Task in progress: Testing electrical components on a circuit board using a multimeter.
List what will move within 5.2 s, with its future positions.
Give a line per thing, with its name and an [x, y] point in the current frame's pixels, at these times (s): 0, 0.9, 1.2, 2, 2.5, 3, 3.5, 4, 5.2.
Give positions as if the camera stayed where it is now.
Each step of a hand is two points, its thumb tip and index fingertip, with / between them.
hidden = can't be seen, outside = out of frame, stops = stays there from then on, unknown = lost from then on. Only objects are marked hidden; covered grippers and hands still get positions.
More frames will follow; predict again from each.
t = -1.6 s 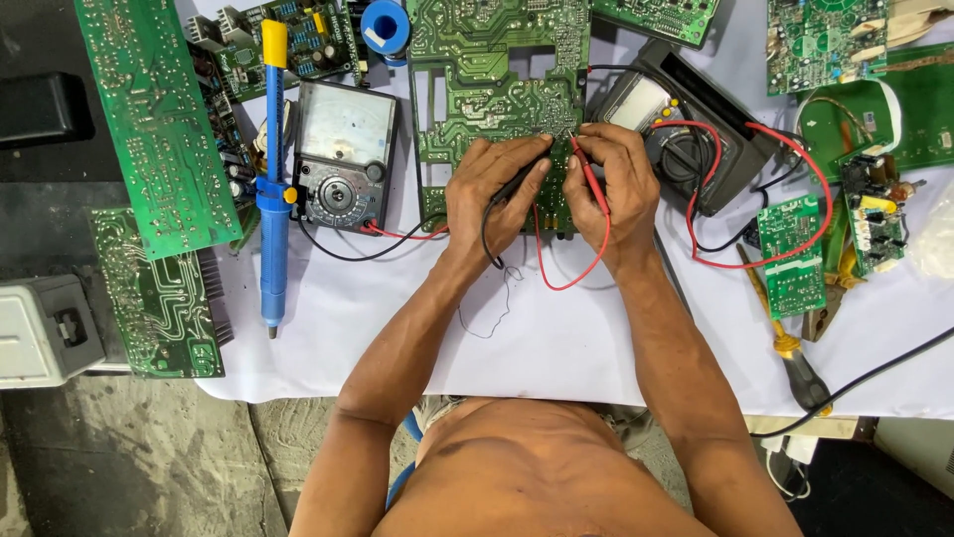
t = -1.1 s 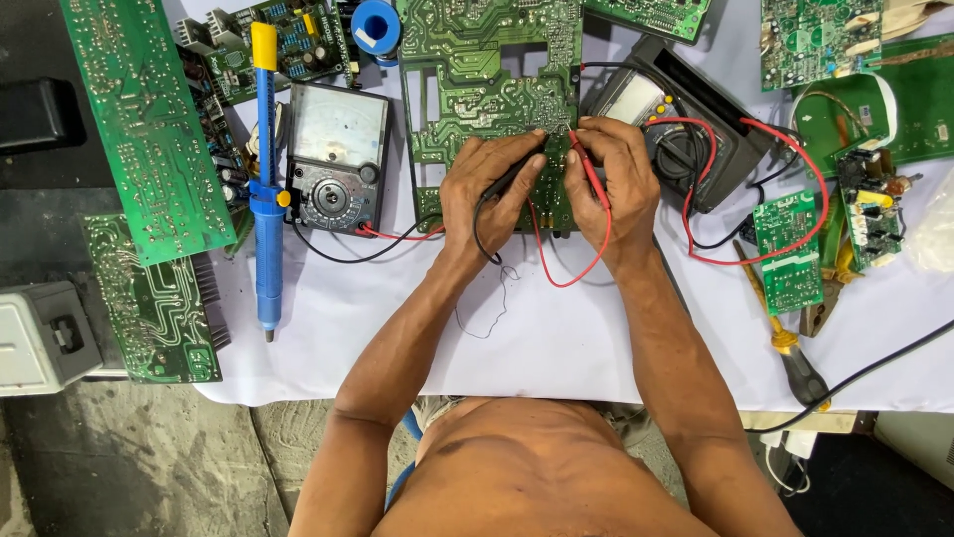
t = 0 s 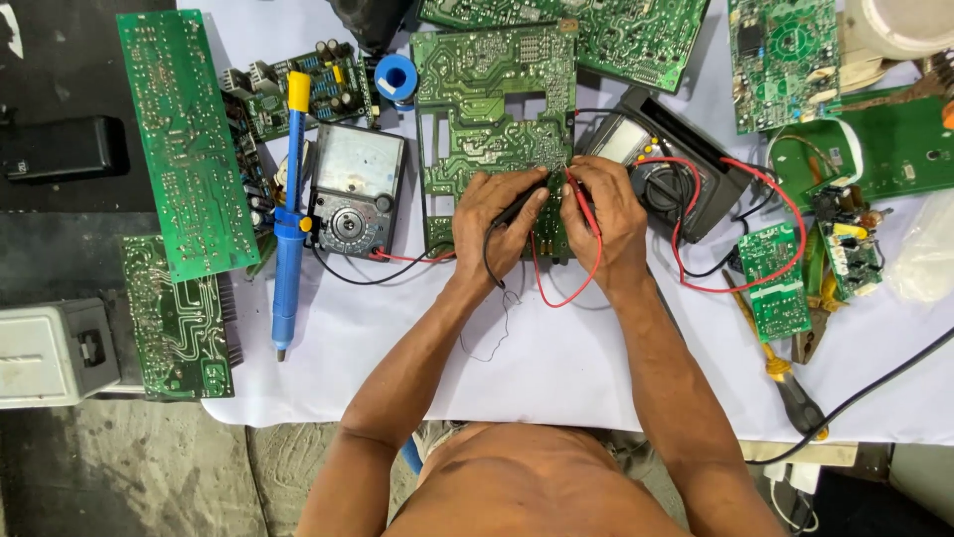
red multimeter probe: [584, 206] [580, 206] [578, 204] [582, 206] [582, 205] [571, 198] [570, 202] [571, 197] [563, 183]
black multimeter probe: [516, 206] [507, 202] [512, 203] [507, 198] [502, 196] [499, 196] [500, 197] [505, 196] [508, 194]
left hand: [548, 189]/[548, 172] [538, 187]/[535, 170] [540, 188]/[540, 173] [536, 188]/[534, 170] [529, 184]/[528, 164] [526, 184]/[526, 167] [525, 182]/[525, 164] [529, 180]/[528, 162] [527, 176]/[526, 155]
right hand: [567, 183]/[570, 171] [564, 182]/[567, 167] [561, 183]/[564, 167] [563, 182]/[566, 172] [562, 183]/[565, 171] [551, 178]/[552, 161] [547, 182]/[548, 168] [548, 169]/[550, 159] [547, 157]/[550, 141]

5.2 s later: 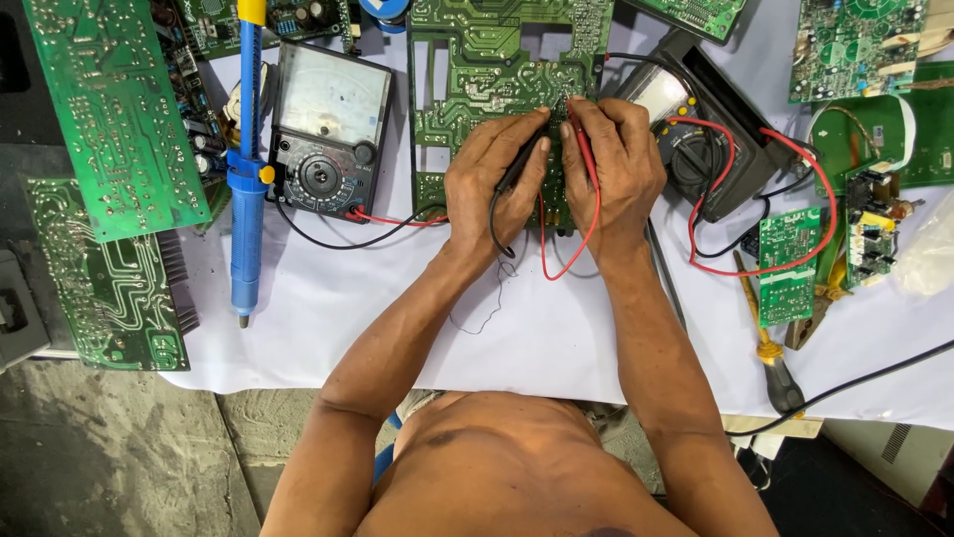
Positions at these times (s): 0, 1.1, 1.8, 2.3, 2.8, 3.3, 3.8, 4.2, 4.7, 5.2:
red multimeter probe: [586, 152] [590, 146] [590, 148] [594, 155] [595, 155] [600, 159] [598, 158] [600, 157] [600, 158] [604, 165]
black multimeter probe: [519, 161] [506, 134] [516, 136] [511, 135] [504, 136] [502, 138] [507, 141] [510, 140] [501, 140] [495, 142]
left hand: [543, 141]/[544, 113] [540, 117]/[546, 95] [548, 116]/[558, 94] [544, 115]/[548, 95] [543, 122]/[548, 102] [541, 125]/[549, 103] [547, 132]/[552, 110] [551, 129]/[555, 107] [545, 127]/[552, 108] [537, 134]/[546, 116]
right hand: [570, 118]/[576, 98] [570, 112]/[572, 101] [572, 113]/[575, 99] [572, 116]/[577, 103] [574, 116]/[574, 104] [577, 126]/[576, 117] [580, 125]/[579, 116] [580, 123]/[581, 115] [579, 128]/[579, 118] [578, 133]/[576, 126]

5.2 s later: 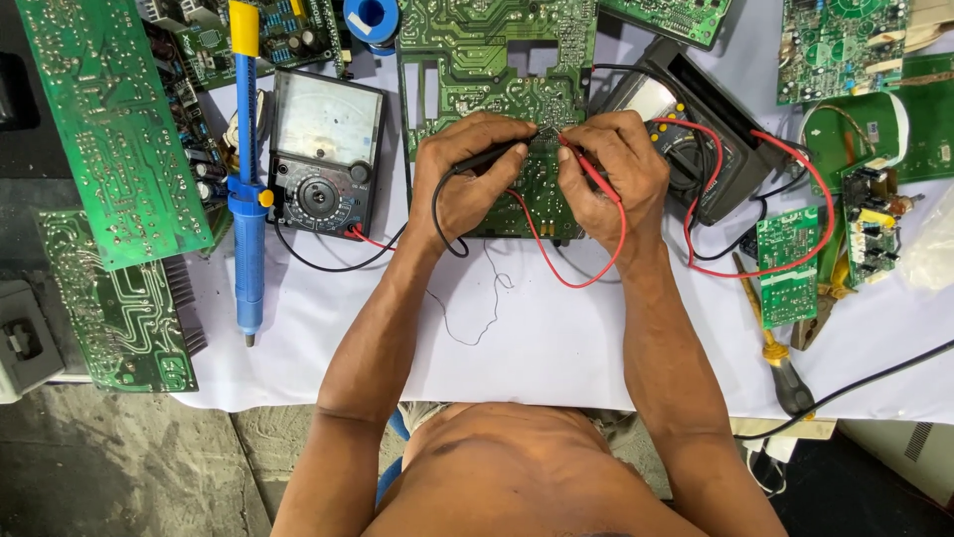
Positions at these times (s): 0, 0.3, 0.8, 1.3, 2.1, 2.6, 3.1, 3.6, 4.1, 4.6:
red multimeter probe: [593, 173] [596, 177] [594, 173] [589, 169] [585, 169] [576, 163] [582, 161] [592, 180] stops
left hand: [525, 146]/[533, 129] [522, 151]/[532, 136] [524, 150]/[529, 132] [516, 136]/[522, 115] [520, 138]/[526, 117] [520, 137]/[526, 117] [520, 136]/[523, 117] [522, 151]/[529, 136] [516, 152]/[528, 138] [516, 158]/[529, 149]
right hand: [566, 143]/[564, 136] [564, 150]/[562, 141] [566, 147]/[564, 138] [563, 141]/[561, 132] [560, 139]/[558, 127] [555, 131]/[556, 117] [555, 134]/[555, 120] [559, 150]/[558, 139] [561, 156]/[559, 145] [563, 157]/[563, 148]

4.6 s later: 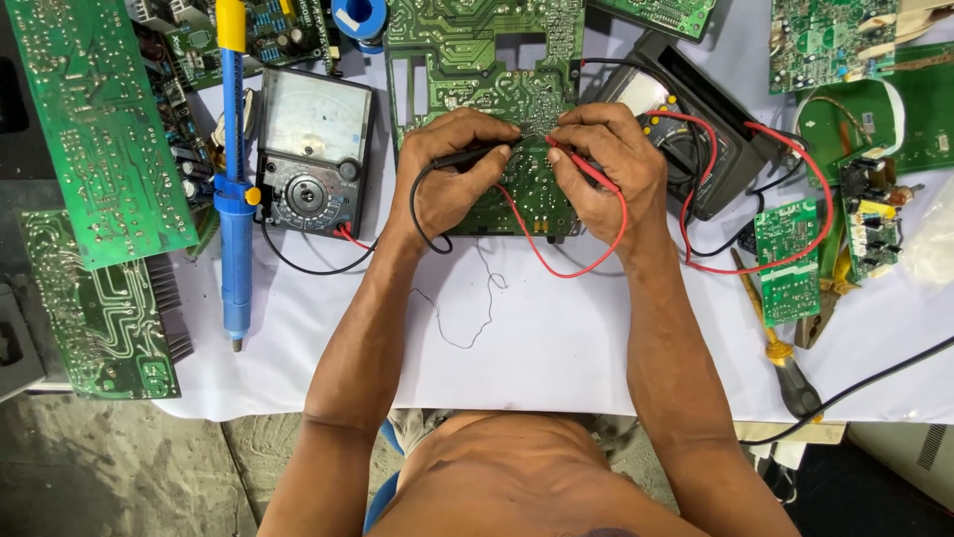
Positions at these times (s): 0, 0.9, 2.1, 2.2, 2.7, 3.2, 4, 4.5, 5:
left hand: [505, 149]/[518, 139] [498, 148]/[510, 138] [507, 142]/[517, 132] [505, 146]/[518, 134] [503, 142]/[515, 132] [504, 136]/[515, 124] [498, 132]/[508, 123] stops

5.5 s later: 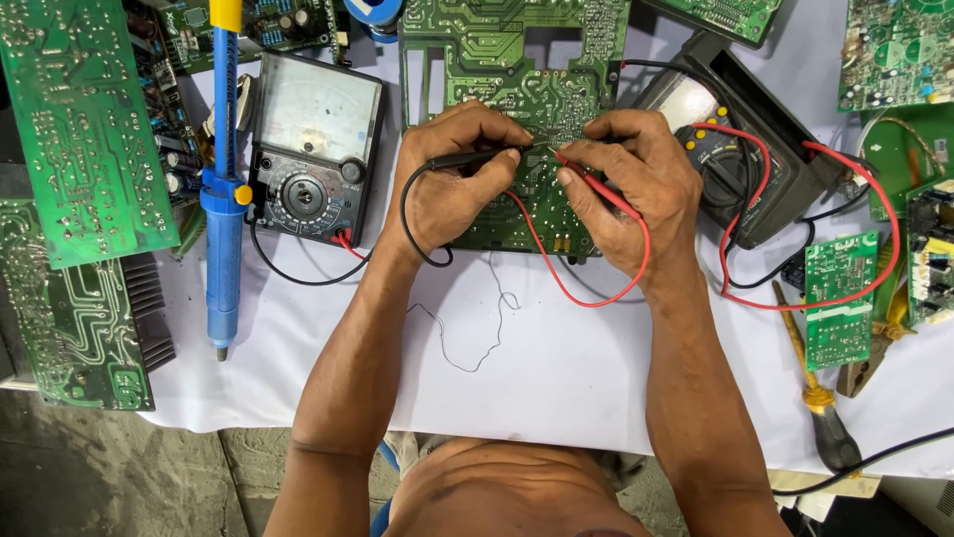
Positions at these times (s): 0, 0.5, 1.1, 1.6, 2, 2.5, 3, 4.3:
black multimeter probe: [470, 158] [475, 159] [476, 160] [474, 161] [475, 160] [477, 161] [481, 162] [491, 165]
left hand: [514, 146]/[526, 136] [516, 153]/[530, 145] [517, 157]/[532, 146] [518, 157]/[530, 149] [519, 156]/[530, 147] [520, 157]/[531, 148] [524, 156]/[536, 145] [534, 152]/[548, 139]
right hand: [565, 165]/[563, 149] [564, 163]/[570, 151] [566, 163]/[570, 149] [570, 161]/[572, 151] [568, 163]/[574, 151] [569, 161]/[574, 152] [570, 162]/[575, 152] [582, 161]/[582, 154]

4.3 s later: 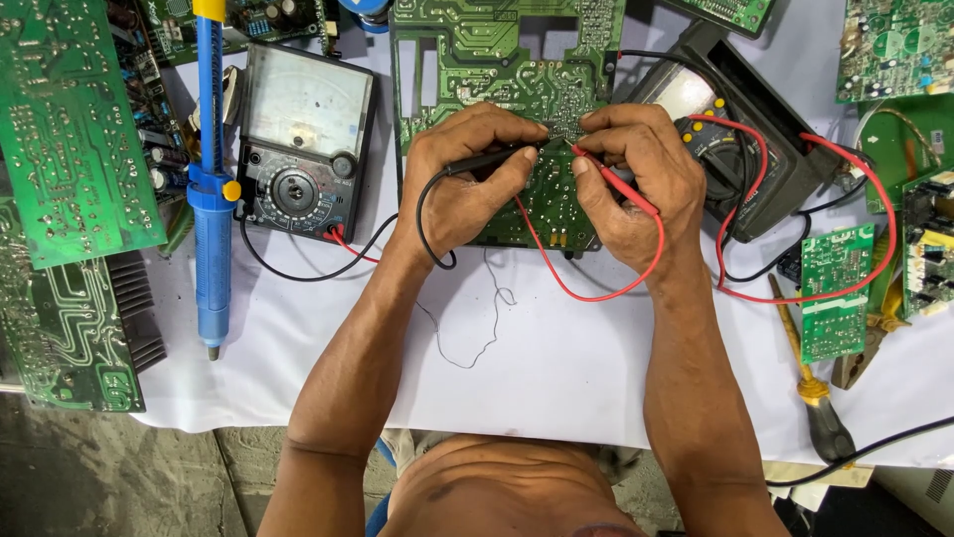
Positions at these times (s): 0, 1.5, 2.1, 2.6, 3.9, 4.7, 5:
left hand: [532, 145]/[546, 131] [540, 153]/[551, 138] [527, 146]/[541, 131] [533, 148]/[545, 137] [533, 141]/[543, 121] [535, 135]/[542, 114] [537, 134]/[545, 109]
right hand: [580, 154]/[581, 146] [594, 152]/[598, 139] [582, 161]/[588, 146] [582, 160]/[584, 144] [581, 147]/[582, 136] [582, 139]/[586, 120] [580, 144]/[581, 124]

